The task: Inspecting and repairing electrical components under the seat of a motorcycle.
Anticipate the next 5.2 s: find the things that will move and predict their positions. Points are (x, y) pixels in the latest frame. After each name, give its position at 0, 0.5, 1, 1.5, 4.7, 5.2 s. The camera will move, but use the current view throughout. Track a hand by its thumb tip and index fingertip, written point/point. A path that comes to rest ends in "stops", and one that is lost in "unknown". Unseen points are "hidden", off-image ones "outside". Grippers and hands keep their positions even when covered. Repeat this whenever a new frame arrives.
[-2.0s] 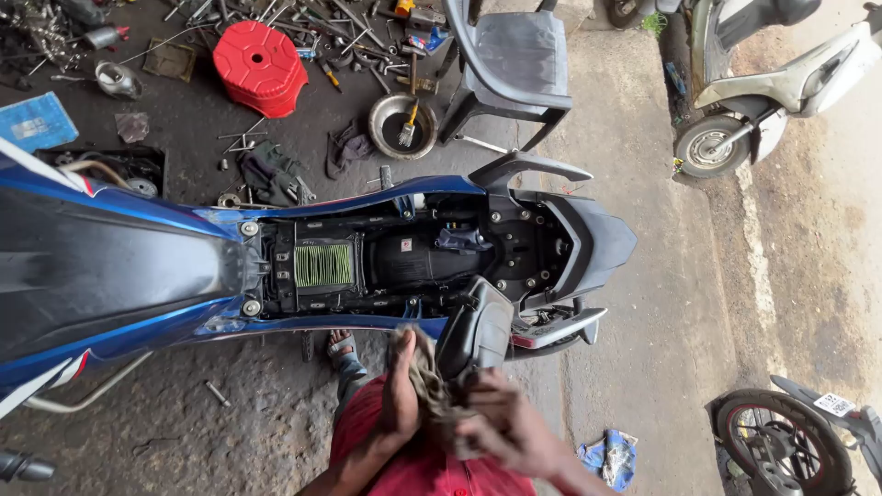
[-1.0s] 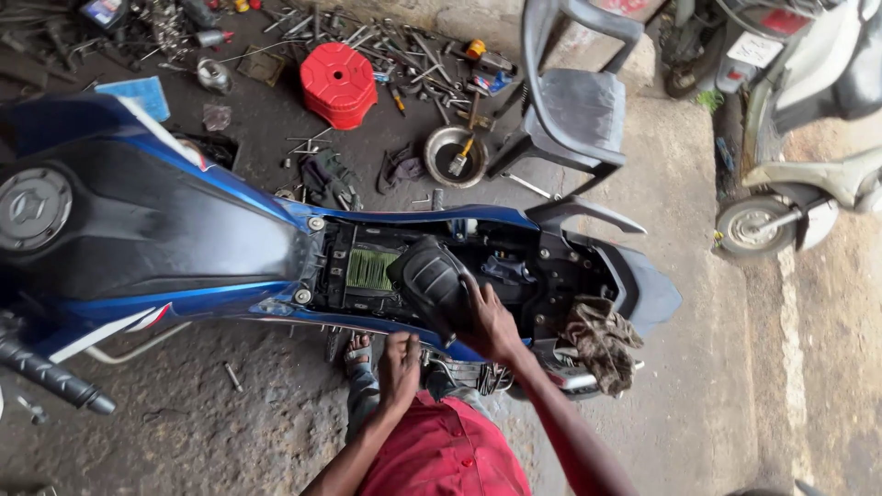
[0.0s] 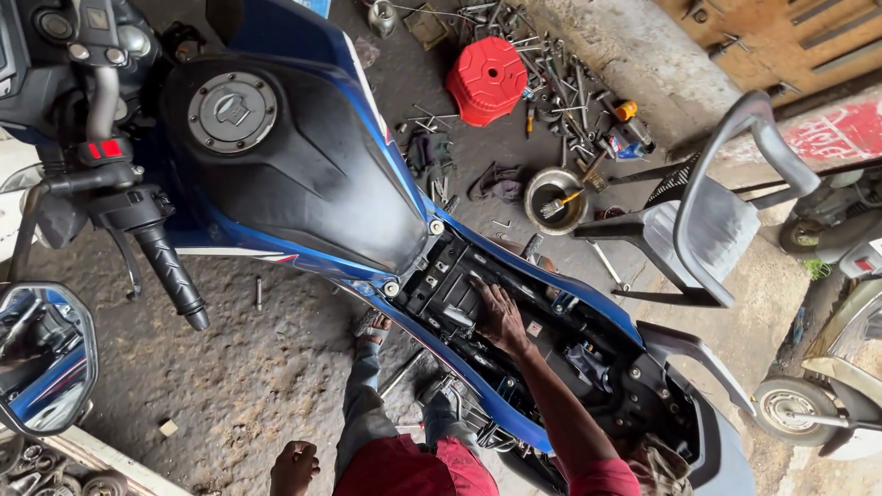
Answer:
black plastic air filter cover: (463, 293) (461, 298) (464, 305) (510, 351) stops
left hand: (314, 443)/(312, 447) (310, 440)/(311, 444) (344, 402)/(341, 402) (376, 383)/(373, 380) unknown
right hand: (472, 327)/(477, 276) (468, 322)/(470, 273) (456, 318)/(470, 272) (533, 417)/(552, 403) unknown

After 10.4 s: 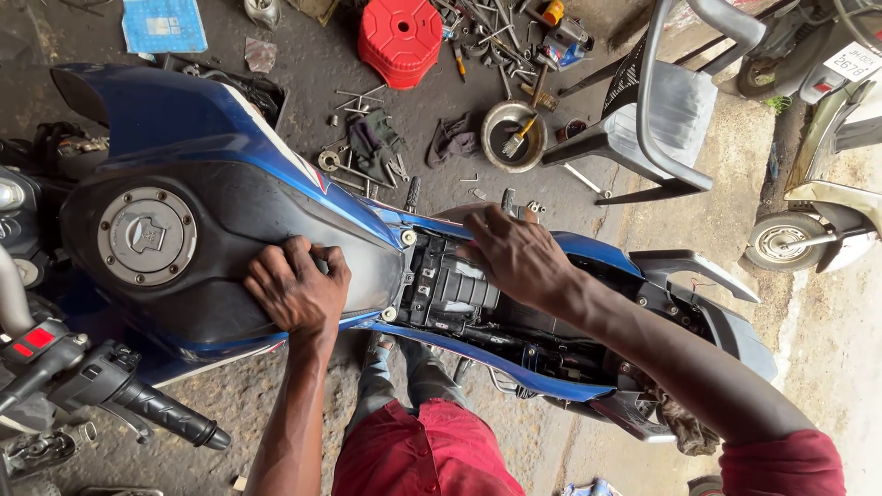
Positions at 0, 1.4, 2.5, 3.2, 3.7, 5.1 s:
red-handled screwdriver: (467, 251) (479, 264) (457, 233) (436, 227) (449, 219) (406, 224)
left hand: (315, 244)/(306, 255) (321, 251)/(311, 262) (365, 112)/(354, 114) (413, 125)/(404, 124) (407, 124)/(397, 124) (412, 143)/(406, 135)
right hand: (470, 249)/(473, 232) (478, 267)/(470, 243) (453, 248)/(463, 204) (440, 250)/(449, 211) (448, 235)/(458, 216) (407, 238)/(407, 216)

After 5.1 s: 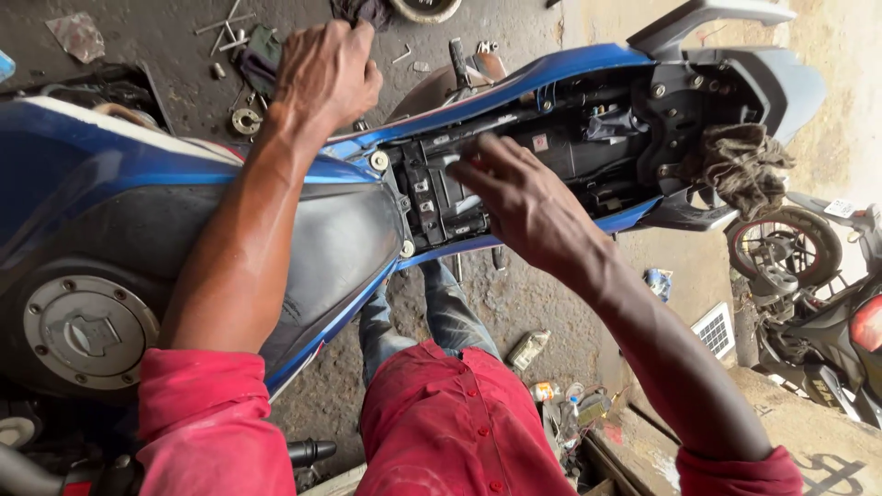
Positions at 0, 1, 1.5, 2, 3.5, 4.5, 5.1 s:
red-handled screwdriver: (456, 168) (450, 159) (453, 154) (470, 154) (552, 145) stops
left hand: (368, 59)/(356, 53) (355, 58)/(346, 52) (357, 56)/(347, 52) (359, 56)/(346, 47) (352, 57)/(344, 47) (350, 62)/(340, 59) (349, 64)/(338, 61)
right hand: (465, 183)/(453, 158) (465, 164)/(479, 160) (475, 154)/(492, 151) (484, 167)/(503, 178) (588, 157)/(588, 173) stops

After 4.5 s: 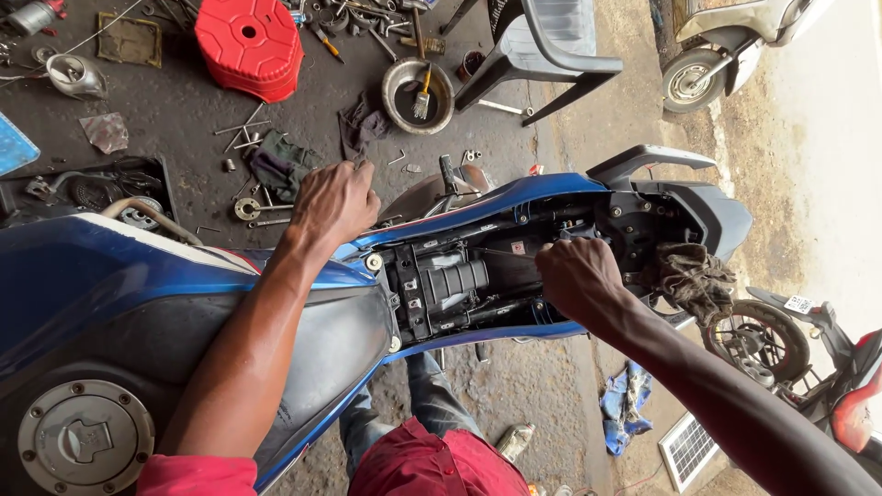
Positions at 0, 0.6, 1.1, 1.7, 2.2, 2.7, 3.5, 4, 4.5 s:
red-handled screwdriver: (536, 258) (536, 259) (537, 258) (537, 257) (527, 253) (522, 248) (521, 240) (532, 244) (535, 244)
right hand: (561, 265)/(565, 280) (563, 265)/(567, 280) (565, 266)/(569, 279) (563, 265)/(569, 277) (556, 257)/(556, 258) (522, 257)/(548, 252) (537, 248)/(548, 248) (547, 238)/(550, 236) (548, 248)/(558, 249)

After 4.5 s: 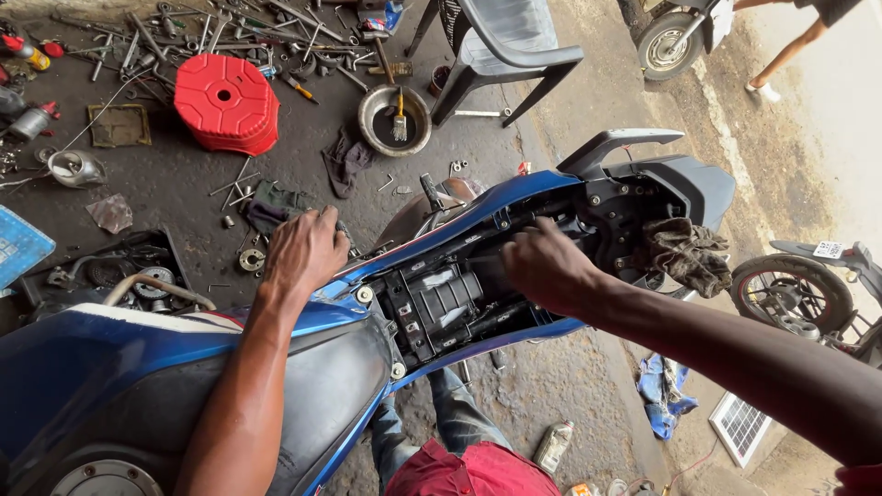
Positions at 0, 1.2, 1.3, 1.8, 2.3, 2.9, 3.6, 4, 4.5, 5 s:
red-handled screwdriver: (504, 258) (494, 259) (503, 259) (505, 263) (506, 265) (509, 263) (501, 265) (488, 268) (500, 264) (492, 264)
right hand: (518, 260)/(528, 259) (518, 256)/(512, 248) (511, 256)/(518, 258) (510, 267)/(536, 270) (518, 266)/(534, 272) (517, 272)/(539, 271) (531, 274)/(530, 261) (525, 276)/(535, 268) (532, 268)/(538, 264) (525, 274)/(531, 263)

